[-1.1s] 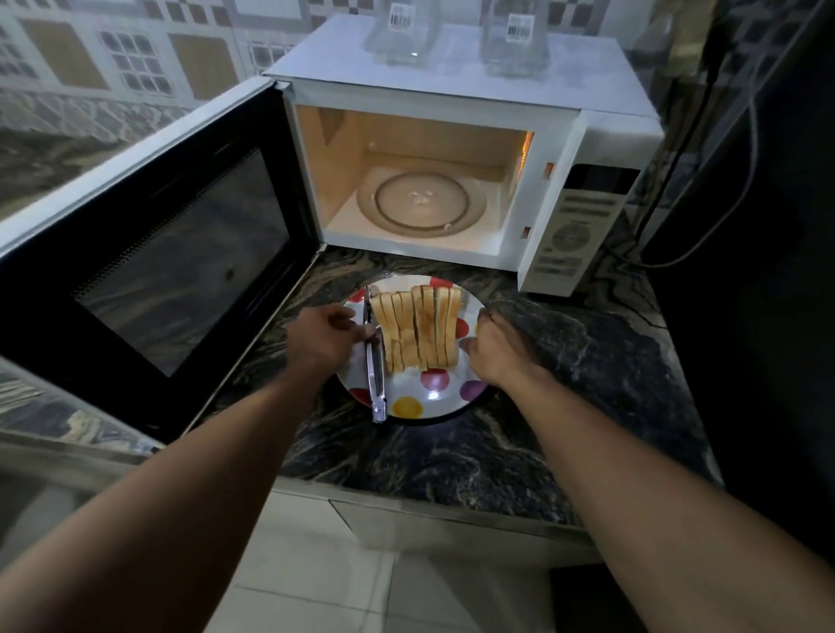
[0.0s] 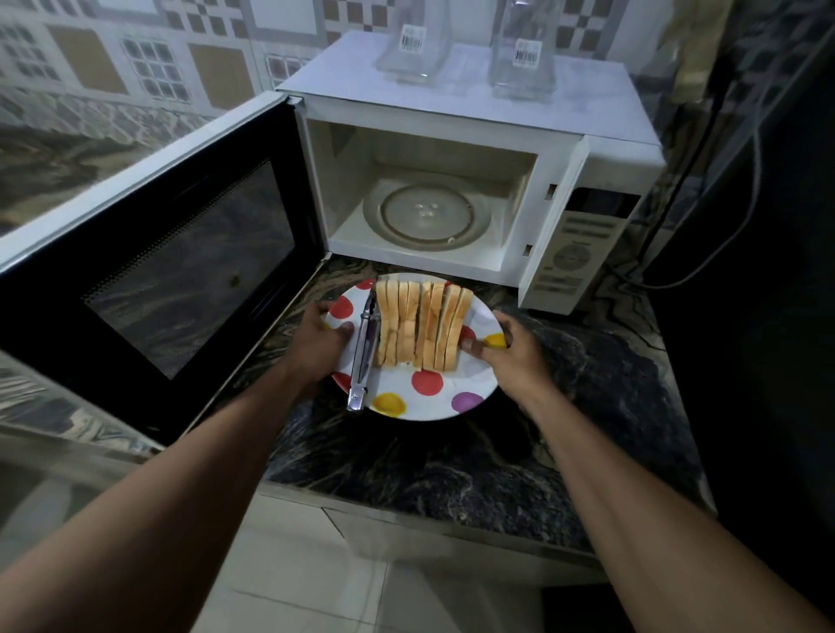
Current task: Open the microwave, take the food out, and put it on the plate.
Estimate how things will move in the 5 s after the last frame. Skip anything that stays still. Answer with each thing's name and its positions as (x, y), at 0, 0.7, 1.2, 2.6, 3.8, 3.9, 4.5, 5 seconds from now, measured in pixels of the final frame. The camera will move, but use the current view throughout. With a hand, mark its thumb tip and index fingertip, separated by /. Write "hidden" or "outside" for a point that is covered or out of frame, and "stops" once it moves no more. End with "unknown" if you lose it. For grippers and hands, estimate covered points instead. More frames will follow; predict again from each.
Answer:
polka-dot plate with bread slices and tongs: (415, 346) (358, 383) (138, 632) hidden outside outside outside outside
left hand: (355, 326)/(342, 314) (320, 324)/(328, 288) (257, 371)/(273, 317) outside outside outside (13, 262)/(34, 233) (48, 250)/(66, 236)
right hand: (459, 341)/(476, 318) (441, 346)/(462, 308) (418, 439)/(450, 374) outside outside outside (105, 284)/(127, 253) (121, 276)/(158, 257)

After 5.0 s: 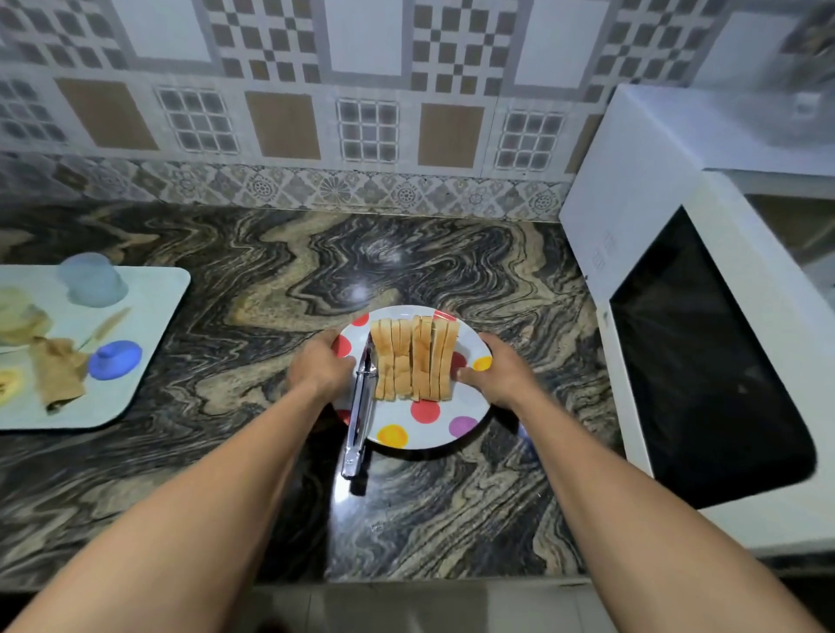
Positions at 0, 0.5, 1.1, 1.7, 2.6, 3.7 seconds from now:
polka-dot plate with bread slices and tongs: (412, 377) (409, 379) (514, 444) stops
white microwave door with dark window: (705, 365) (705, 365) (705, 365) (741, 390) (810, 294) (781, 266)
left hand: (350, 357)/(349, 336) (338, 350)/(328, 332) (588, 234)/(587, 217) outside outside outside
right hand: (454, 374)/(468, 344) (479, 363)/(485, 356) (663, 292)/(696, 244) outside outside outside

